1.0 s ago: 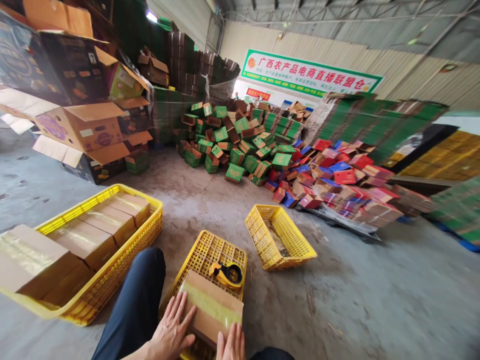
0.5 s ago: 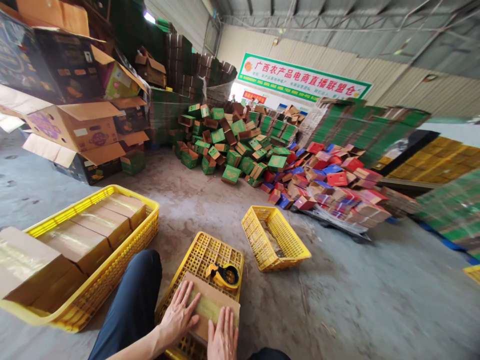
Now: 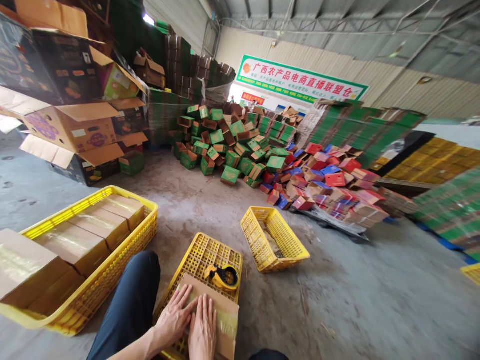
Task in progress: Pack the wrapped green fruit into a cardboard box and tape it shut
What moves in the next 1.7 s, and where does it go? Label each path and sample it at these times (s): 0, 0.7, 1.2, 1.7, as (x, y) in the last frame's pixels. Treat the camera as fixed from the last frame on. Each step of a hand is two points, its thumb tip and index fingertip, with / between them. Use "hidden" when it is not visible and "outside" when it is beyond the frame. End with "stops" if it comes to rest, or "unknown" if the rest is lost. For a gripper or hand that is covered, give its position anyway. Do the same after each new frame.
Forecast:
left hand: (185, 310)/(199, 294) (174, 304)/(189, 286) (176, 309)/(186, 285) (190, 307)/(194, 287)
right hand: (197, 314)/(198, 298) (184, 304)/(185, 287) (214, 325)/(220, 313) (219, 319)/(228, 309)

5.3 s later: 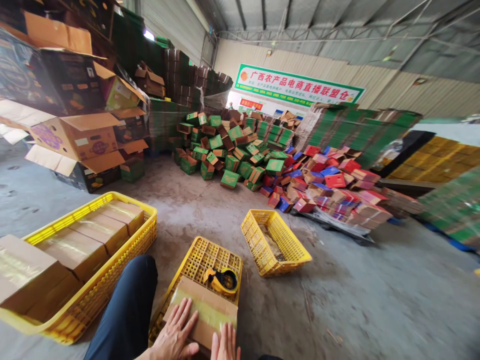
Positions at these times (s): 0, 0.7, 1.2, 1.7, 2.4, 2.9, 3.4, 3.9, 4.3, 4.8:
taped brown cardboard box: (204, 313) (202, 313) (197, 321) (203, 324) (192, 311) (192, 314) (190, 315) (190, 313) (189, 315) (199, 310)
left hand: (196, 350)/(198, 311) (181, 315)/(186, 293) (173, 306)/(177, 297) (186, 301)/(188, 300) (180, 336)/(185, 290) (186, 354)/(194, 309) (186, 358)/(196, 315) (189, 356)/(198, 310) (174, 318)/(176, 287) (185, 301)/(185, 285)
right hand: (215, 332)/(220, 321) (217, 321)/(223, 310) (228, 328)/(233, 325) (200, 332)/(209, 305) (193, 330)/(205, 301) (190, 357)/(198, 324) (205, 317)/(211, 297) (201, 340)/(205, 316) (203, 340)/(211, 316) (203, 338)/(218, 313)

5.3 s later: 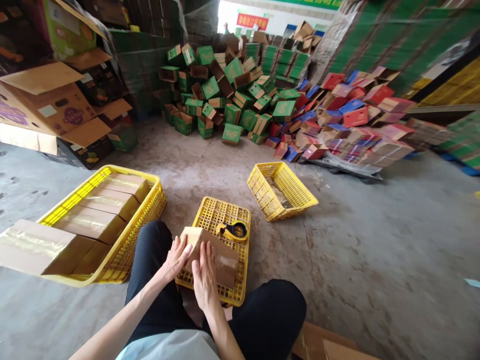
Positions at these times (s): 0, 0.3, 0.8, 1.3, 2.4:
taped brown cardboard box: (210, 256) (205, 255) (209, 259) (221, 259) (221, 264)
left hand: (188, 254)/(193, 241) (185, 245)/(180, 235) (193, 245)/(187, 232) (205, 261)/(194, 242) (198, 274)/(204, 256)
right hand: (195, 262)/(204, 243) (209, 265)/(217, 253) unknown

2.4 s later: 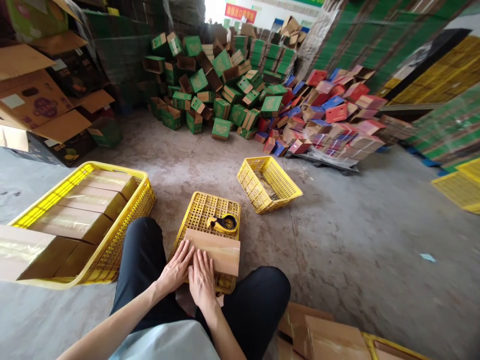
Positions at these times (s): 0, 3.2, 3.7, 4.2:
taped brown cardboard box: (211, 254) (163, 205) (80, 195) (69, 199)
left hand: (190, 265)/(196, 248) (116, 188)/(129, 183) (23, 167)/(48, 179) (38, 180)/(37, 192)
right hand: (191, 267)/(193, 251) (186, 202)/(191, 198) (102, 191)/(108, 195) (77, 202)/(97, 200)

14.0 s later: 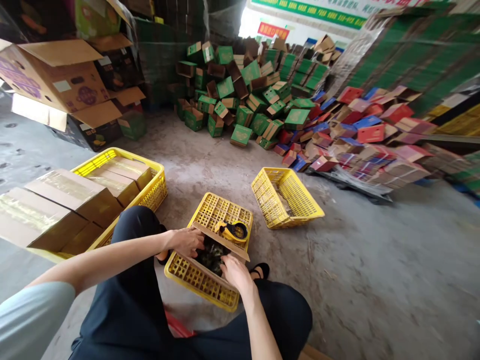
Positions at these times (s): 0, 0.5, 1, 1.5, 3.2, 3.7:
brown cardboard box with flaps: (212, 259) (209, 257) (208, 261) (209, 261) (216, 254) (221, 255)
left hand: (197, 256)/(203, 253) (190, 242)/(194, 234) (189, 261)/(198, 228) (187, 270)/(198, 234) (200, 241)/(205, 234) (209, 252)/(211, 248)
right hand: (222, 265)/(218, 258) (228, 270)/(223, 254) (247, 269)/(242, 250) (241, 269)/(246, 245) (229, 253)/(228, 242) (227, 264)/(223, 258)

